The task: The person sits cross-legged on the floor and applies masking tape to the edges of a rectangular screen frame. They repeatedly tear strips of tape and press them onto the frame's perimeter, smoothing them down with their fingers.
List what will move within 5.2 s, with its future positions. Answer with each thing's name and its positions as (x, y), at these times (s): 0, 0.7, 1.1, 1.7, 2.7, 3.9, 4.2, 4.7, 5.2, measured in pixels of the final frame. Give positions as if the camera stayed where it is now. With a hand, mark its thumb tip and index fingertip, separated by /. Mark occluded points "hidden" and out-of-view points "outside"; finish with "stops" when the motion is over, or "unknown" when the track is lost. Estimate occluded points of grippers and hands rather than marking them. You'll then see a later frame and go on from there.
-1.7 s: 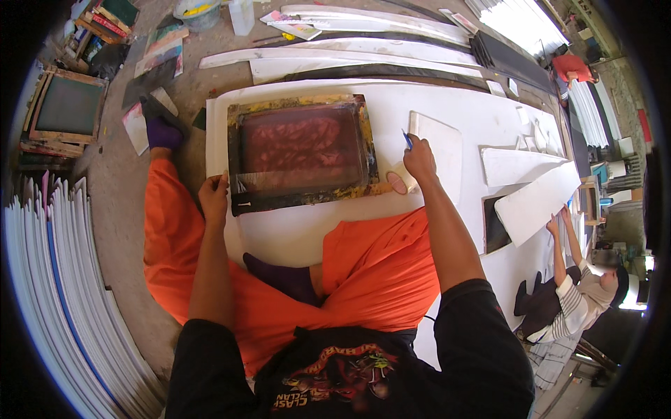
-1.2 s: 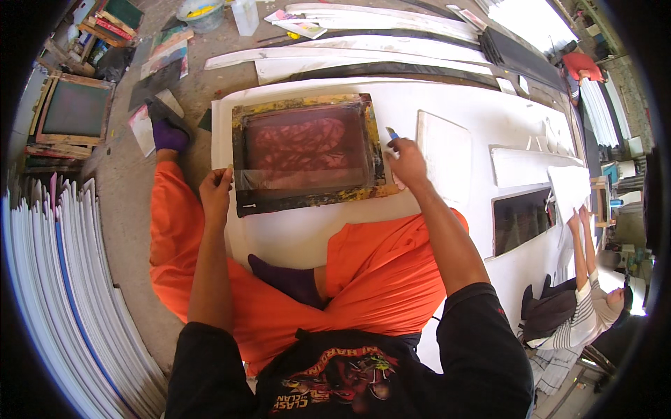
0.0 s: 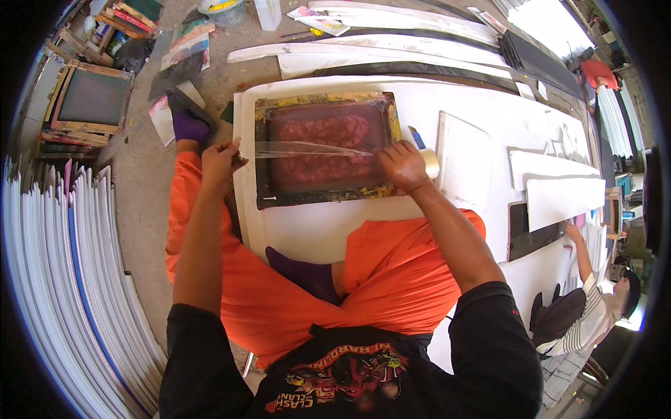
clear tape strip: (309, 150) (329, 173) (324, 173) (326, 177) (262, 153) (206, 96) (212, 114) (330, 175) (328, 186)
left hand: (237, 138)/(237, 145) (263, 163)/(261, 173) (259, 164)/(258, 174) (257, 172)/(251, 176) (204, 79)/(199, 89) (164, 35)/(168, 45) (159, 57)/(159, 68) (264, 165)/(259, 172) (268, 181)/(257, 181)
right hand: (383, 163)/(380, 155) (400, 174)/(398, 169) (395, 169)/(391, 160) (402, 174)/(397, 166) (352, 182)/(357, 177) (243, 140)/(255, 127) (291, 142)/(292, 137) (405, 174)/(406, 171) (396, 188)/(399, 185)

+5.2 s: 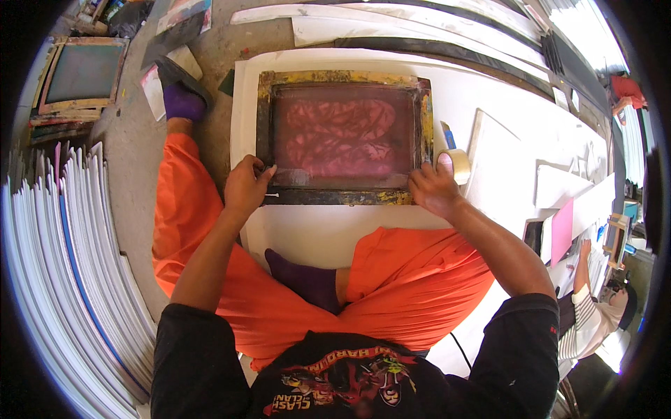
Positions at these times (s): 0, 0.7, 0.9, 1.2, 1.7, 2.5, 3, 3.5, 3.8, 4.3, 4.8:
left hand: (272, 168)/(259, 167) (278, 179)/(259, 170) stops

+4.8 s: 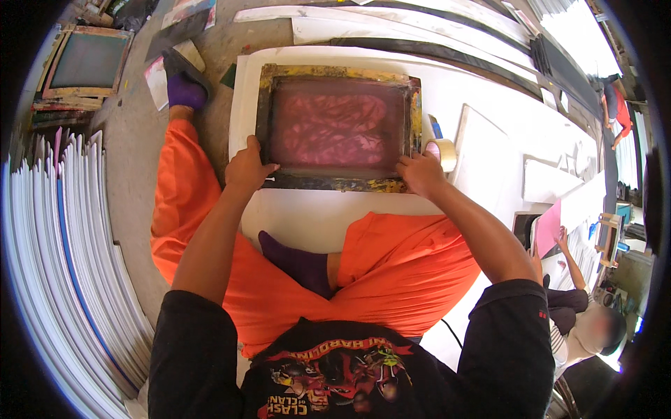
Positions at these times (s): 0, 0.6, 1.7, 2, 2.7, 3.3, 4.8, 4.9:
left hand: (276, 168)/(254, 147) (274, 167)/(254, 146) (276, 165)/(256, 144) (280, 163)/(259, 147) (300, 196)/(290, 176) (291, 193)/(285, 174) stops
right hand: (405, 175)/(403, 171) (401, 180)/(400, 176) (405, 181)/(404, 175) (410, 193)/(396, 173) (391, 198)/(393, 189) (377, 195)/(375, 186) (350, 199)/(367, 182) (359, 201)/(375, 184)

